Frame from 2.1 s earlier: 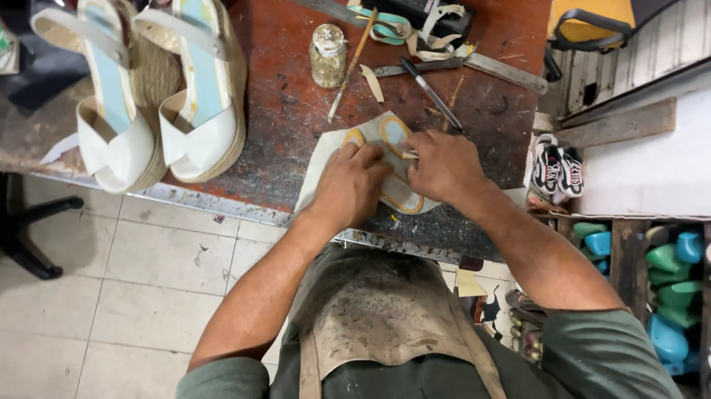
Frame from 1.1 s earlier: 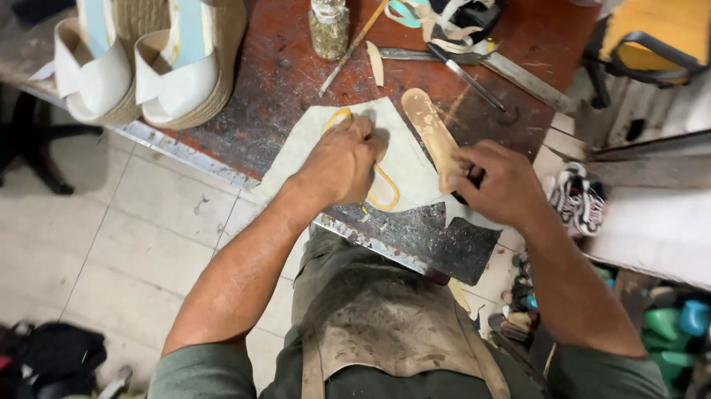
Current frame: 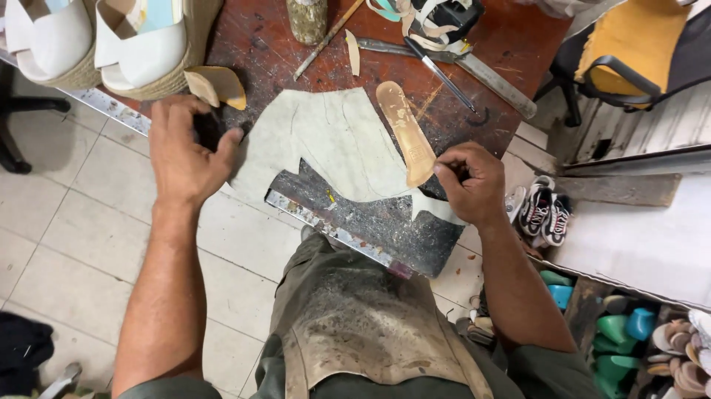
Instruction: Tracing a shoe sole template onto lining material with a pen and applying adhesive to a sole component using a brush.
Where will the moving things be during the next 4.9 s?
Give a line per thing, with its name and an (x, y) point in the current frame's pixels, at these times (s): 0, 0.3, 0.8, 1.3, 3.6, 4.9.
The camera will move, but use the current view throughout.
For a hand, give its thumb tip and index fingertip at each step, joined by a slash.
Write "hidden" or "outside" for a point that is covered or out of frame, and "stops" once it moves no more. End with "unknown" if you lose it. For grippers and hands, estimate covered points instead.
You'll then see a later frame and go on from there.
yellow-edged insole: (218, 86) (203, 54) stops
wooden-handled brush: (330, 37) (330, 37) (340, 26) (434, 50) hidden outside
glue jar: (308, 20) (308, 20) (308, 20) (308, 20) (321, 33) (320, 36)
left hand: (233, 134)/(205, 111) (233, 119)/(229, 120) (308, 82)/(292, 60) (371, 153)/(369, 161) (341, 61)/(306, 9) (339, 66)/(307, 11)
right hand: (438, 162)/(439, 158) (432, 162)/(436, 158) (443, 122)/(447, 110) (397, 80)/(377, 62) unknown

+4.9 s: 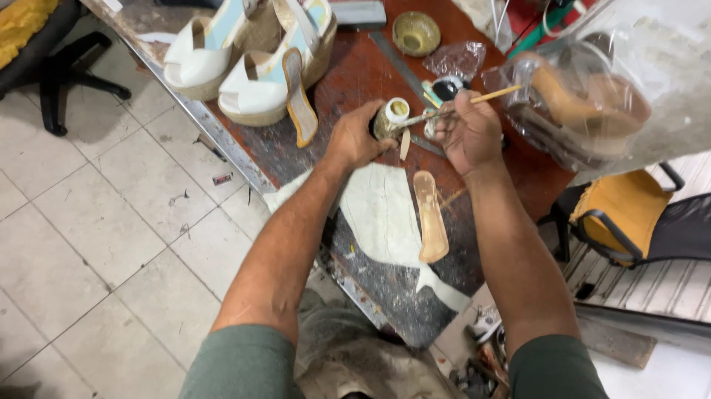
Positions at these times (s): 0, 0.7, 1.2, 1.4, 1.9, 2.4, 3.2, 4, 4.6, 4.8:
wooden-handled brush: (455, 107) (504, 180) (489, 158) (492, 152) (495, 153) (492, 150) (492, 163) (498, 180) (485, 159) (515, 116)
left hand: (396, 145)/(387, 101) (444, 253)/(437, 228) (442, 254)/(435, 229) (443, 254)/(434, 230) (440, 252)/(433, 232) (437, 253)/(430, 239) (437, 253)/(430, 239) (437, 253)/(431, 239) (441, 260)/(433, 235) (453, 259)/(435, 234)
right hand: (466, 94)/(465, 103) (451, 185)/(458, 182) (443, 173)/(448, 172) (444, 166)/(449, 165) (444, 169)/(452, 165) (446, 181)/(452, 177) (449, 201)/(455, 197) (450, 190)/(458, 194) (449, 153)/(452, 158) (465, 121)/(461, 124)

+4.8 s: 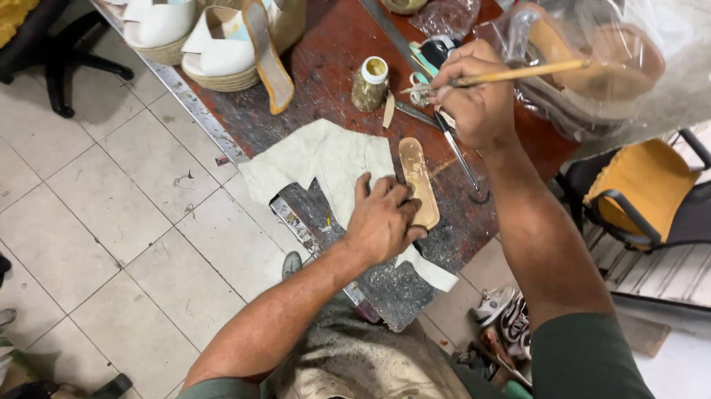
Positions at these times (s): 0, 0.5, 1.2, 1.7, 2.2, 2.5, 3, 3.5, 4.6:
wooden-handled brush: (494, 76) (387, 40) (493, 77) (491, 193) (480, 175) (481, 173) (496, 202) (543, 154) (454, 21)
left hand: (431, 238)/(415, 212) (405, 251)/(392, 217) (395, 233)/(387, 218) (396, 235)/(387, 217) (397, 226)/(388, 219) (403, 232)/(389, 213) (402, 232)/(388, 213) (404, 231)/(389, 215) (421, 272)/(412, 231)
right hand: (441, 84)/(436, 89) (368, 68)/(374, 68) (477, 56)/(468, 71) (439, 210)/(450, 204) (429, 202)/(440, 199) (431, 185)/(441, 187) (452, 212)/(461, 216) (479, 159)/(490, 164) (431, 26)/(435, 19)

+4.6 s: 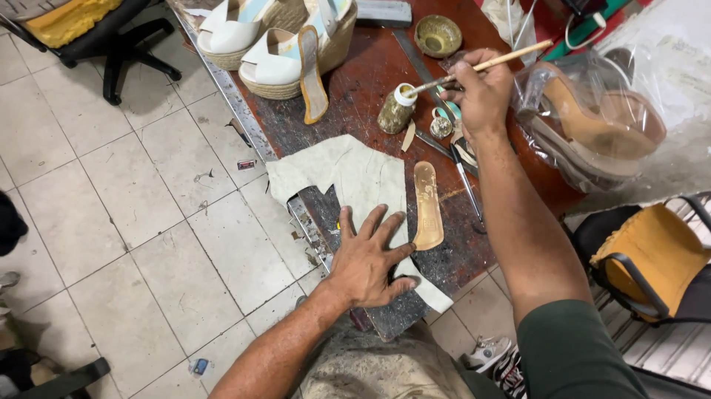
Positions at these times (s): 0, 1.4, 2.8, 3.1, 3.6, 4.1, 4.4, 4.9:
wooden-handled brush: (478, 68) (528, 220) (509, 187) (506, 212) (502, 232) (499, 101) (444, 89) (490, 69)
left hand: (418, 283)/(415, 248) (424, 291)/(418, 251) (425, 299)/(415, 251) (425, 297)/(415, 251) (420, 288)/(407, 246) (390, 229)/(384, 185) (379, 231)/(371, 184) (375, 233)/(368, 184)
right hand: (457, 69)/(462, 64) (476, 222)/(497, 220) (462, 184)/(474, 185) (455, 211)/(463, 214) (456, 237)/(467, 240) (475, 100)/(465, 106) (426, 103)/(422, 105) (471, 75)/(467, 74)

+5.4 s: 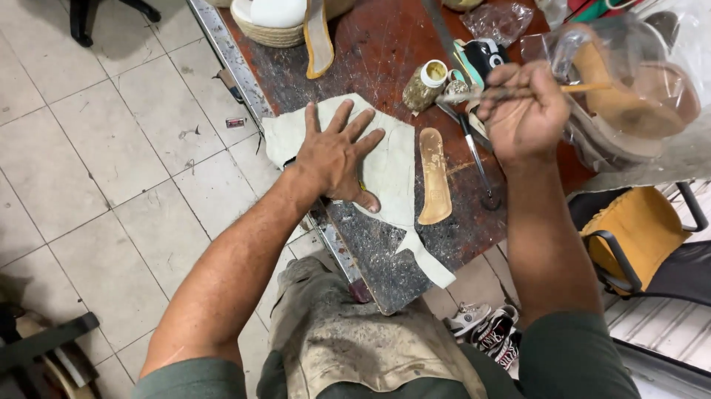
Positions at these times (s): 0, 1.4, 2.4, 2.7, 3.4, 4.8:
wooden-handled brush: (524, 92) (459, 122) (496, 111) (479, 118) (438, 177) (476, 38)
left hand: (383, 209)/(382, 135) (382, 215)/(382, 128) (382, 216)/(381, 128) (382, 216)/(381, 128) (382, 216)/(382, 129) (431, 104)/(417, 53)
right hand: (531, 69)/(515, 92) (415, 131)/(427, 131) (449, 112)/(459, 116) (436, 120)/(443, 124) (406, 157)/(412, 166) (451, 61)/(449, 55)

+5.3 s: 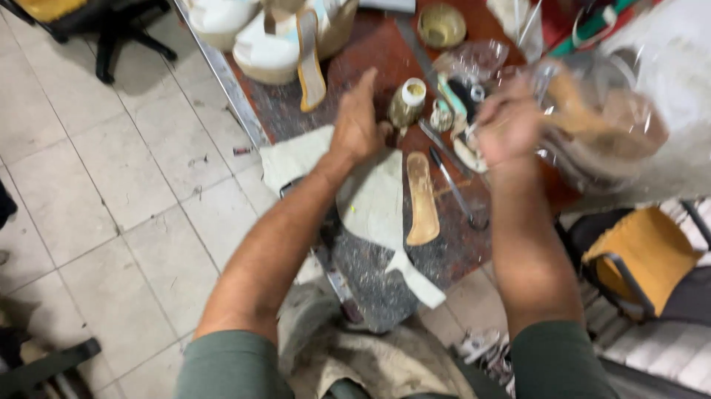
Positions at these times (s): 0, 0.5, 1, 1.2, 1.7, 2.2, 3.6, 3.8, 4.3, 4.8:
wooden-handled brush: (520, 113) (465, 180) (444, 141) (443, 135) (422, 160) (412, 184) (431, 169) (444, 153) (434, 143) (505, 74)
left hand: (388, 127)/(374, 73) (367, 237)/(366, 165) (353, 244)/(367, 162) (357, 246)/(368, 162) (353, 248)/(369, 161) (352, 241)/(369, 163) (361, 237)/(369, 160) stops
right hand: (531, 75)/(513, 102) (425, 179)/(422, 185) (399, 165)/(401, 168) (398, 164)/(400, 160) (396, 181)/(399, 184) (377, 209)/(379, 213) (394, 176)/(396, 180) (400, 157)/(403, 166) (395, 147)/(398, 152) (469, 83)/(453, 85)

